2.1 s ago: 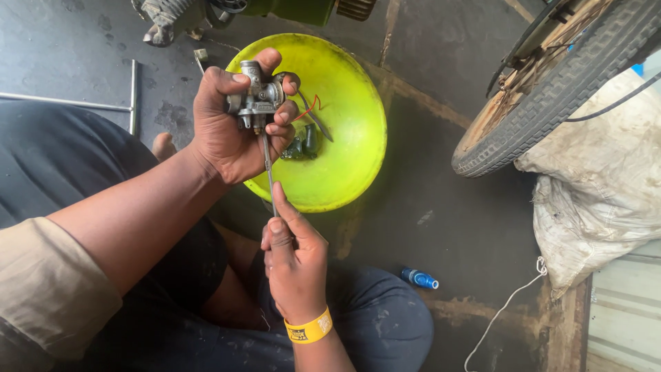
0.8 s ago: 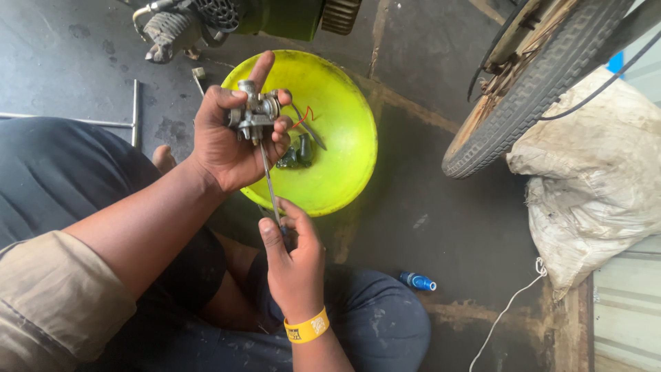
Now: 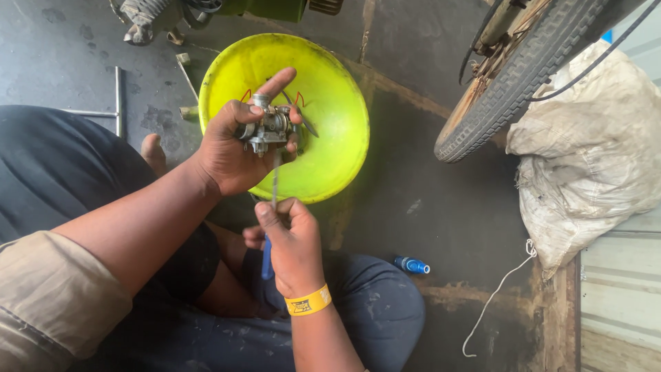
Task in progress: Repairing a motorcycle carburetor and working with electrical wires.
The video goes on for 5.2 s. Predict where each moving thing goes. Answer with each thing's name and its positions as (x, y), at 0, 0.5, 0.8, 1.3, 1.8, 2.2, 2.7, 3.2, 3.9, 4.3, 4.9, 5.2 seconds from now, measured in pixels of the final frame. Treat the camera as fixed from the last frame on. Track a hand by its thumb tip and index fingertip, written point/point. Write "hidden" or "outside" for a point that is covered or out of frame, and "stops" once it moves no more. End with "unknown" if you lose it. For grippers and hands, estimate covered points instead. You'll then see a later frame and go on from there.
silver carburetor body: (265, 125) (283, 156) (288, 163) stops
blue-handled screwdriver: (272, 219) (301, 217) (299, 217) (295, 221) (298, 216) (299, 218) (298, 217) stops
left hand: (256, 114)/(292, 74) (281, 138)/(310, 111) (287, 148)/(311, 116) (289, 157)/(313, 122) (285, 133)/(313, 119) stops
right hand: (261, 206)/(258, 214) (289, 190)/(282, 189) (289, 191)/(282, 190) stops

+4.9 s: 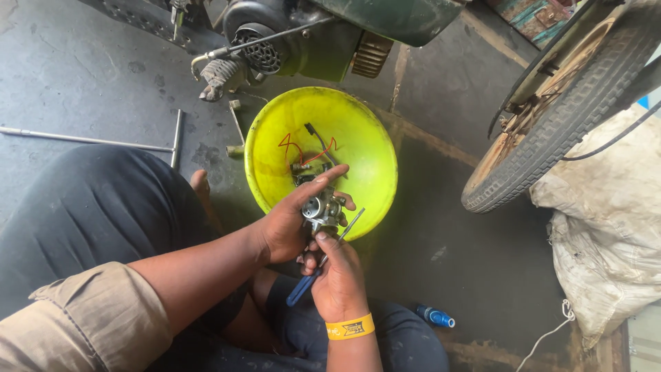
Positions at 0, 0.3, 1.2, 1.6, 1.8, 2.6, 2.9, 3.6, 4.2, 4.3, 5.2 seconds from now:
silver carburetor body: (322, 210) (321, 210) (321, 210) (321, 210) (321, 210) (307, 192) (305, 192) (318, 203) (322, 200) stops
small metal spanner: hidden hidden hidden hidden hidden (333, 249) (359, 243) (333, 239) (334, 233) stops
small brass carburetor jet: hidden hidden hidden hidden hidden (303, 211) (301, 212) (321, 224) (324, 222) stops
left hand: (323, 177)/(346, 167) (323, 179)/(345, 168) (323, 176)/(346, 169) (322, 178)/(346, 169) (321, 177)/(344, 169) (297, 160)/(340, 171) (294, 162)/(333, 173) (310, 174)/(334, 182) stops
right hand: (324, 233)/(319, 235) (323, 234)/(317, 236) (324, 235)/(317, 236) (322, 237)/(315, 237) (324, 234)/(320, 237) (310, 235)/(310, 234) (332, 233)/(327, 229) (315, 233)/(327, 233) (320, 228)/(326, 234) (320, 228)/(329, 230) (320, 233)/(333, 231)

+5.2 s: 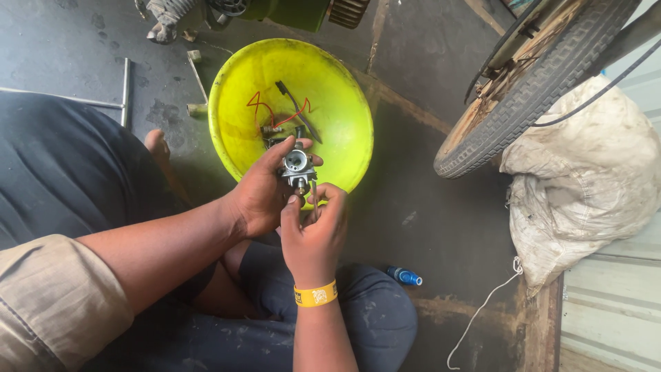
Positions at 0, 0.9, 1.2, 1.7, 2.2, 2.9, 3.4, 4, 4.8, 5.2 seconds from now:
silver carburetor body: (299, 165) (297, 165) (299, 167) (300, 167) (293, 158) (302, 174) (318, 179) (345, 118) (300, 158) (300, 158)
small metal spanner: (314, 196) (309, 201) (310, 203) (307, 207) (309, 215) (335, 213) (353, 211) (331, 159) (414, 144) hidden
small brass carburetor jet: (302, 189) (301, 192) (300, 193) (297, 193) (293, 194) (285, 213) (282, 221) (169, 136) hidden hidden
left hand: (286, 136)/(308, 146) (288, 138)/(310, 147) (289, 139)/(311, 148) (291, 141)/(311, 150) (280, 130)/(308, 142) (294, 140)/(337, 154) (289, 149)/(326, 191) (113, 26)/(198, 70) (161, 39)/(219, 75) (176, 61)/(204, 81)
right hand: (294, 196)/(308, 194) (293, 196)/(307, 197) (291, 195)/(308, 197) (290, 197)/(309, 196) (289, 201)/(303, 199) (325, 204)/(351, 174) (307, 199)/(329, 172) (348, 132)/(347, 117) (376, 162)/(382, 152) (362, 189)/(363, 181)

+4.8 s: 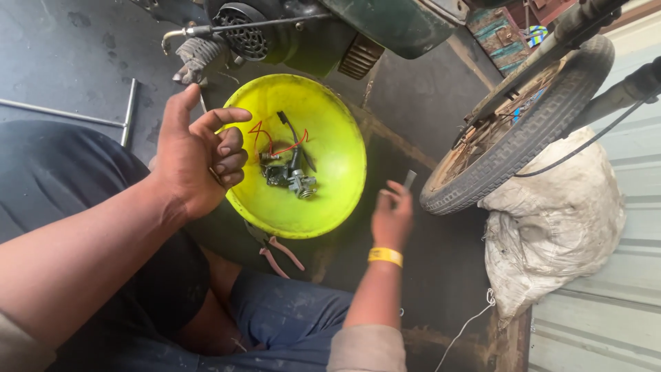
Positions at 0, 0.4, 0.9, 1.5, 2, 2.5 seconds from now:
red wire with frayed copper end: (274, 145) (274, 145) (258, 126) (325, 168) (298, 206) (299, 246)
left hand: (192, 88)/(241, 120) (201, 106)/(223, 123) (203, 103)/(218, 114) (235, 133)/(252, 143) (284, 194)/(286, 193) (291, 198)/(299, 195)
right hand: (372, 196)/(377, 187) (354, 218)/(355, 209) (258, 129)/(260, 108) (342, 175)/(346, 173) (331, 203)/(330, 201) (311, 208)/(312, 204)

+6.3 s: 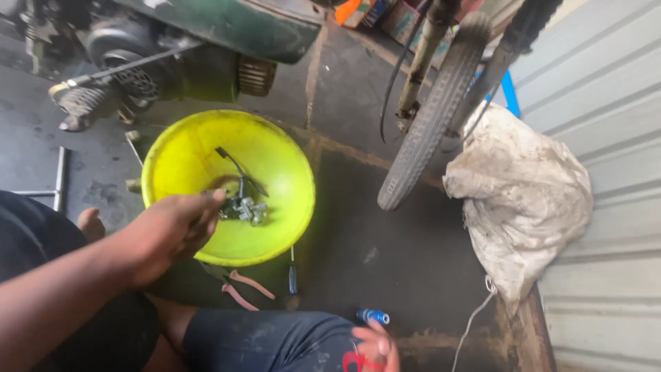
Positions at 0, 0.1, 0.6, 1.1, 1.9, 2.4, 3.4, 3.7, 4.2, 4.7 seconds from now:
red wire with frayed copper end: (354, 362) (325, 320) (253, 336) (242, 337) (211, 307) (250, 342) (231, 336) (238, 343) (256, 337) (252, 330)
left hand: (213, 191)/(205, 230) (218, 232)/(211, 261) (257, 309)/(265, 288) (251, 299)/(264, 295) (243, 266)/(247, 269) (218, 226)/(227, 225) (230, 250)/(235, 247) (245, 283)/(262, 271) (180, 193)/(193, 199) (210, 233)/(221, 214)
right hand: (377, 343)/(364, 344) (355, 298)/(338, 298) (261, 295)/(248, 280) (247, 285)/(235, 268) (238, 281)/(240, 268) (276, 282)/(269, 287) (254, 286)/(249, 289) (266, 283)/(264, 292) (274, 284)/(277, 291) (276, 276)/(274, 285)

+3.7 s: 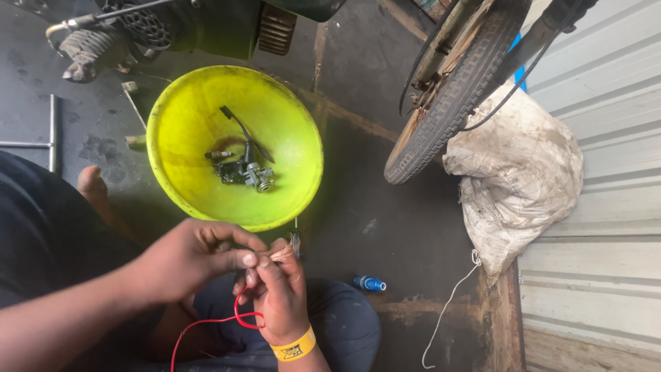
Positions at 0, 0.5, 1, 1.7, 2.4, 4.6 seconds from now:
red wire with frayed copper end: (240, 315) (258, 309) (253, 303) (252, 300) (259, 304) (262, 310)
left hand: (247, 255)/(264, 245) (179, 158)/(194, 165) (213, 202)/(225, 183) (199, 175)/(220, 179) (194, 183)/(194, 185) outside
right hand: (269, 256)/(266, 265) (277, 257)/(279, 265) (278, 250)/(276, 259) (280, 248)/(277, 255) (289, 248)/(285, 256) (299, 259)/(292, 261)

